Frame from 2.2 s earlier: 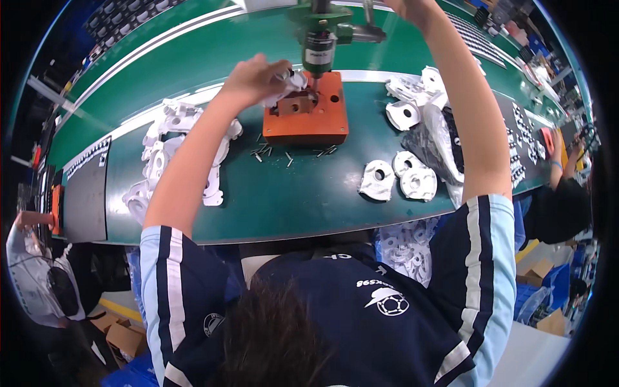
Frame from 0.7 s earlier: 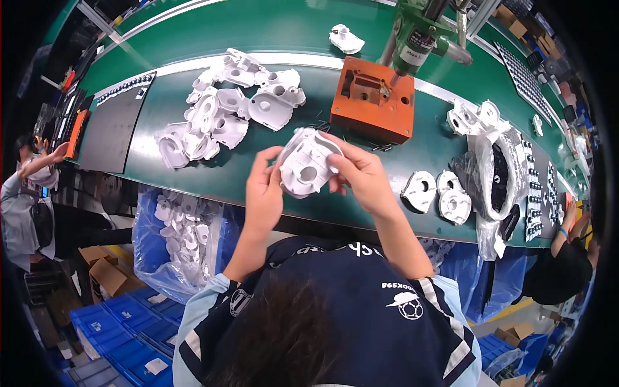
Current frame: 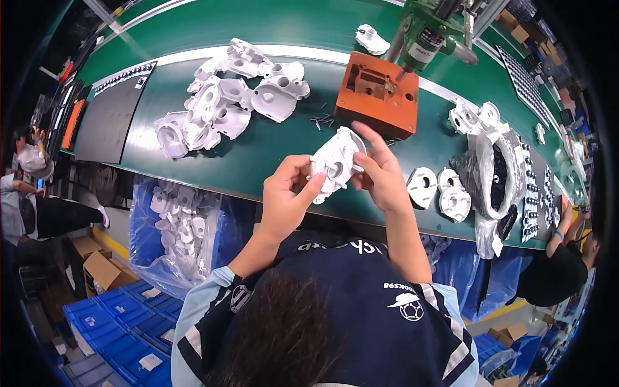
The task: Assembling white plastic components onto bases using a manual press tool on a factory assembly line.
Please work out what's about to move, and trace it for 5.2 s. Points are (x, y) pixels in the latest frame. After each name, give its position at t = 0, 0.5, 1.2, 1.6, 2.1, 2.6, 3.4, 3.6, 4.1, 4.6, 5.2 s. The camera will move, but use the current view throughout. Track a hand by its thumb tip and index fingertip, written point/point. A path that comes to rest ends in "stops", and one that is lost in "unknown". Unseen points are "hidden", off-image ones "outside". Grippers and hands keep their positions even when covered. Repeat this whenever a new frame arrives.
white plastic base with cover: (335, 164) (366, 129) (365, 84) (378, 81) (383, 86) (381, 87) (380, 85) (378, 85) (376, 85) (374, 85) (381, 86)
small black roller: hidden hidden hidden hidden hidden hidden (406, 87) (404, 85) hidden hidden (393, 91)
left hand: (321, 176)/(314, 156) (360, 165)/(351, 145) (348, 97)/(356, 91) (365, 93)/(373, 88) (375, 102)/(378, 96) (390, 118)/(380, 98) (407, 126)/(389, 90) (404, 125)/(390, 90) (402, 125)/(389, 91) (397, 112)/(389, 91) (390, 116)/(387, 85)
right hand: (355, 154)/(347, 134) (374, 155)/(358, 148) (446, 174)/(443, 167) (458, 178)/(456, 172) (487, 155)/(488, 149) (501, 166)/(501, 163) (412, 89)/(411, 90) (408, 88)/(408, 92) (404, 87)/(407, 84) (393, 159)/(392, 150) (377, 149)/(380, 148)

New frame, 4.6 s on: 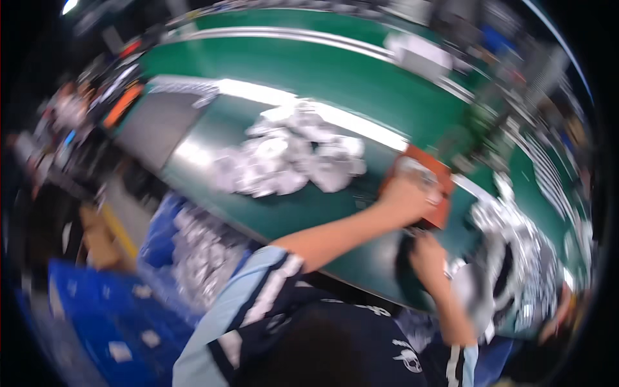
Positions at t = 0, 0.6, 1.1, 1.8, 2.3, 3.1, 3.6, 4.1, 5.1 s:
white plastic base with cover: (418, 177) (458, 195) (437, 185) (426, 183) (428, 185) (428, 184) stops
small metal pin: hidden hidden hidden hidden (410, 226) (439, 186) (437, 183) (435, 184) hidden
left hand: (431, 206)/(428, 185) (424, 208)/(429, 180) (428, 212)/(429, 183) (422, 205)/(424, 185) (423, 204)/(428, 181) (420, 211)/(414, 187) stops
right hand: (416, 245)/(417, 237) (404, 233)/(407, 233) (411, 243)/(418, 240) (406, 237)/(406, 226) (408, 239)/(413, 237) (444, 185)/(440, 185) (439, 178)/(439, 179) (434, 179)/(436, 179) (560, 82)/(555, 91)

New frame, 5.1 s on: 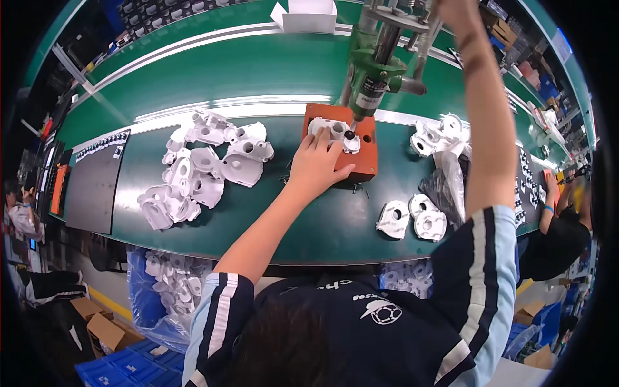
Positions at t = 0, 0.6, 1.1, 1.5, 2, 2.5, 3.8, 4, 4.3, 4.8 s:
white plastic base with cover: (335, 134) (343, 137) (320, 123) (287, 95) (306, 113) stops
white plastic base: (242, 170) (242, 170) (242, 170) (242, 170) (252, 179) (322, 212) (343, 135) (343, 130) (337, 134) (337, 133)
white plastic cover: hidden hidden (428, 134) (432, 132) (437, 139) (335, 208) (353, 139) (354, 133) (347, 141) (349, 142)
press lever with red knob: (426, 46) (448, 72) (416, 61) stops
left hand: (349, 166)/(337, 145) (328, 135)/(324, 114) (301, 98)/(301, 93) (266, 105)/(258, 95) (248, 168)/(246, 165) (303, 179)/(319, 200) (331, 146)/(331, 139) (334, 144)/(330, 137) (328, 145)/(323, 139) (343, 169)/(333, 134)
right hand: outside (506, 42)/(472, 28) (436, 125)/(435, 114) (438, 129)/(440, 124) (451, 137)/(446, 119) (326, 192)/(337, 181) (467, 171)/(469, 172) (470, 173)/(471, 172) (465, 158)/(459, 148) (354, 132)/(356, 127)

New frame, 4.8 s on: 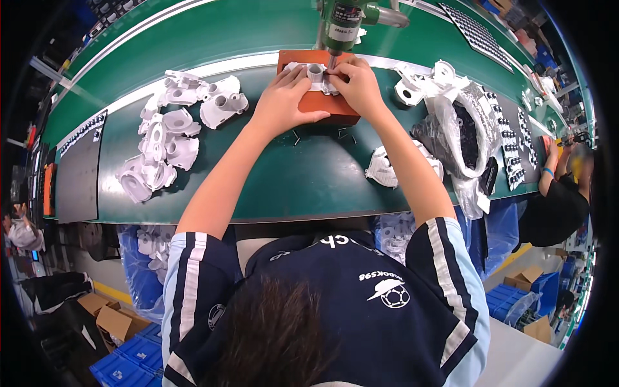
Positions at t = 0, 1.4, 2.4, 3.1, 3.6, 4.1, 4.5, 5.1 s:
white plastic base: (312, 77) (312, 79) (308, 76) (306, 76) (305, 75) (299, 73) (310, 74) (256, 37)
white plastic cover: (326, 84) (325, 85) (321, 83) (320, 83) (319, 82) (314, 79) (322, 80) (260, 38)
press lever with red knob: outside outside outside outside outside outside (427, 25) outside
small metal pin: hidden (349, 129) (335, 70) (332, 70) hidden hidden hidden hidden
left hand: (323, 114)/(308, 78) (324, 111)/(309, 74) (326, 112)/(306, 71) (325, 112)/(308, 69) (326, 114)/(305, 69) (317, 115)/(294, 72) (310, 88)/(298, 61) (244, 30)/(239, 31)
right hand: (332, 75)/(333, 69) (358, 137)/(362, 138) (335, 65)/(336, 72) (331, 69)/(335, 74) outside outside (517, 66)/(456, 63) (394, 67)/(405, 58)

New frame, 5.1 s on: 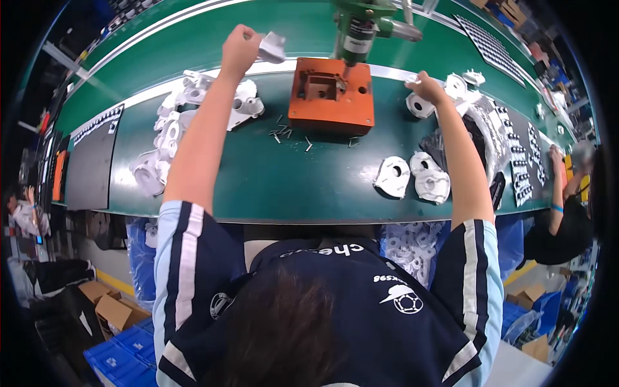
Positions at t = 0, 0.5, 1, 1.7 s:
white plastic base: (271, 47) (249, 24) stops
white plastic base: (244, 110) (241, 108) (283, 159) (302, 173)
white plastic cover: (275, 48) (251, 26) stops
white plastic cover: (419, 84) (417, 82) (309, 152) (318, 168)
left hand: (260, 39)/(254, 39) (233, 108)/(236, 100) (305, 147)/(311, 129) (315, 162)/(322, 154)
right hand: (405, 79)/(415, 70) (402, 90)/(414, 68) (307, 182)/(289, 154) (311, 195)/(303, 169)

